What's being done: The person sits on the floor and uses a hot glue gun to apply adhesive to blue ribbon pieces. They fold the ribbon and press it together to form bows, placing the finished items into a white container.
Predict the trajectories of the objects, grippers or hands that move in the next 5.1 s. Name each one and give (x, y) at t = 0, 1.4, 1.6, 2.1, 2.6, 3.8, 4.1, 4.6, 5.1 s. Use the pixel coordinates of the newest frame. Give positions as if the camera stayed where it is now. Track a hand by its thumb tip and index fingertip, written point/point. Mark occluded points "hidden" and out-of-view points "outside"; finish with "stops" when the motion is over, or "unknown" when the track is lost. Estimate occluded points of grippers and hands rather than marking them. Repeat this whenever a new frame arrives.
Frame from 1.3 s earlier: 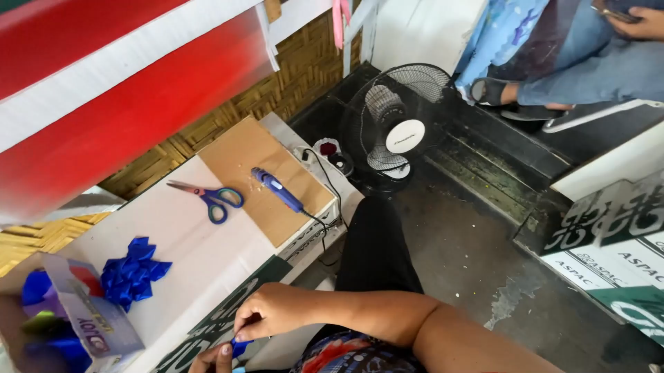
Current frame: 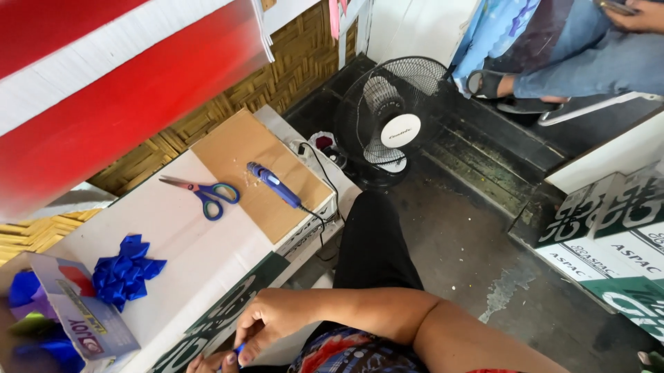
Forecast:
left hand: (221, 352)/(231, 356) (238, 356)/(235, 344) (242, 353)/(246, 357) (243, 355)/(248, 357) (246, 357)/(248, 363) (241, 359)/(249, 354) (244, 362)/(249, 354) (242, 361)/(245, 356) (241, 360)/(238, 358)

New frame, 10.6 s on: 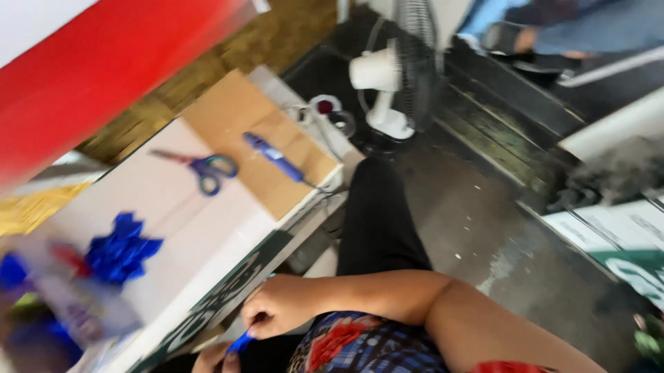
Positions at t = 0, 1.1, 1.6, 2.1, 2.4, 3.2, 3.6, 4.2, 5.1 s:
blue hot glue gun: (274, 157) (274, 157) (274, 157) (274, 157) (266, 148) (228, 216) (229, 222) (237, 232) (277, 135)
blue satin ribbon piece: (241, 342) (39, 362) stops
blue satin ribbon piece: hidden hidden hidden (130, 278) (213, 250) (222, 245) (220, 247) (220, 247) (214, 247)
left hand: (230, 351)/(234, 344) (115, 342)/(92, 335) (51, 337)/(68, 325) (130, 295)/(143, 293) (211, 256)/(211, 249) (223, 252)/(212, 237) (222, 254)/(211, 239) (222, 254)/(211, 239) (212, 264)/(214, 250)
right hand: (254, 330)/(256, 335) (311, 261)/(313, 265) (308, 183)/(311, 186) (286, 170)/(300, 159) (267, 161)/(273, 157) (238, 227)/(257, 216) (237, 232)/(258, 222) (243, 245)/(255, 226) (277, 150)/(287, 143)

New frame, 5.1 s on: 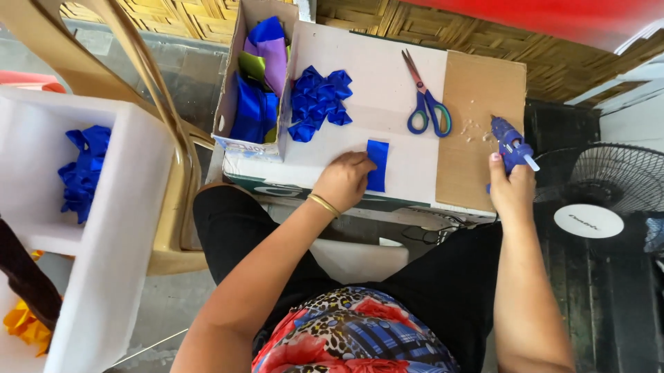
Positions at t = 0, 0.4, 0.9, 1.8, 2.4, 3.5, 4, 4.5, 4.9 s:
left hand: (363, 175)/(375, 168) (370, 180)/(373, 177) (374, 178)/(370, 175) (374, 177)/(369, 174) (374, 180)/(369, 169) (375, 179)/(378, 163) (375, 178)/(378, 165) (376, 185)/(378, 170) (375, 184)/(378, 171)
right hand: (496, 156)/(501, 158) (538, 200)/(566, 185) (378, 214)/(380, 191) (368, 214)/(379, 189) (385, 156)/(381, 144) (400, 165)/(389, 164) (404, 177)/(394, 165) (386, 197)/(387, 194) (388, 184)/(395, 178)

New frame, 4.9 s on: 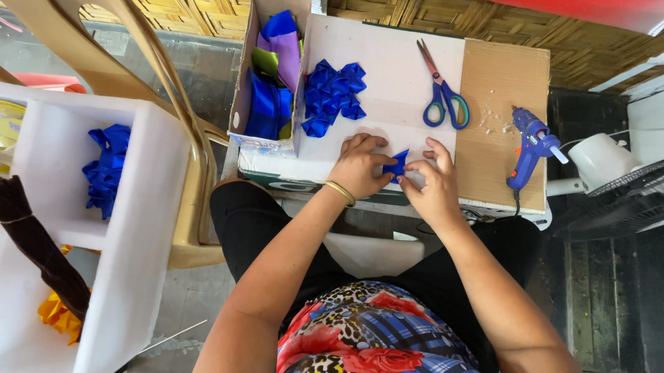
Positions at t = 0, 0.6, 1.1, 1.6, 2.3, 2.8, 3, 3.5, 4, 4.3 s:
blue satin ribbon piece: (396, 167) (396, 167) (394, 168) (392, 171) (390, 167) (390, 185) (400, 214) (419, 248) (421, 266) (417, 258)
left hand: (388, 177)/(392, 164) (391, 177)/(392, 163) (390, 177)/(393, 160) (390, 176)/(392, 162) (388, 166)/(391, 152) (389, 191)/(387, 184) (428, 236)/(421, 206) (452, 255)/(443, 252) (458, 269)/(445, 267) (457, 270)/(450, 240)
right hand: (402, 177)/(409, 170) (410, 175)/(408, 170) (405, 157)/(407, 153) (405, 168)/(400, 166) (408, 176)/(398, 167) (419, 202)/(427, 180) (437, 225)/(427, 215) (457, 260)/(452, 259) (465, 272)/(460, 276) (459, 265)/(456, 268)

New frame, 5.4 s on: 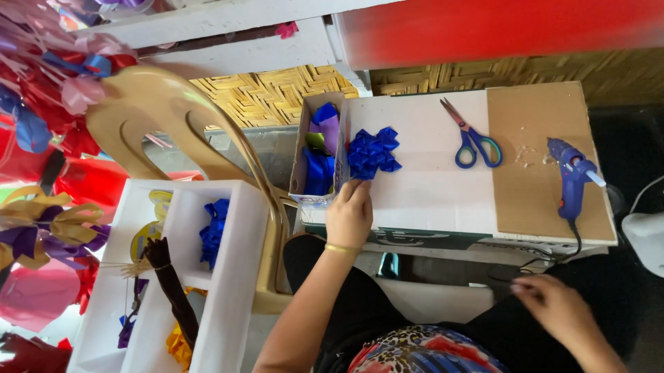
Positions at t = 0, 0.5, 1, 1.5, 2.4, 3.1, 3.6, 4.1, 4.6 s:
blue hot glue gun: (573, 174) (573, 174) (573, 174) (573, 174) (573, 174) (573, 174) (568, 173) (524, 190) (473, 199)
blue satin ribbon piece: hidden hidden hidden hidden (319, 149) (320, 154) (424, 203) (430, 207) (430, 210)
left hand: (363, 193)/(369, 184) (371, 193)/(367, 182) (319, 168)/(311, 174) (312, 174)/(319, 175) (326, 163)/(325, 167) (317, 153)/(317, 149) (425, 210)/(422, 209) (427, 217)/(427, 197) (427, 221)/(430, 199)

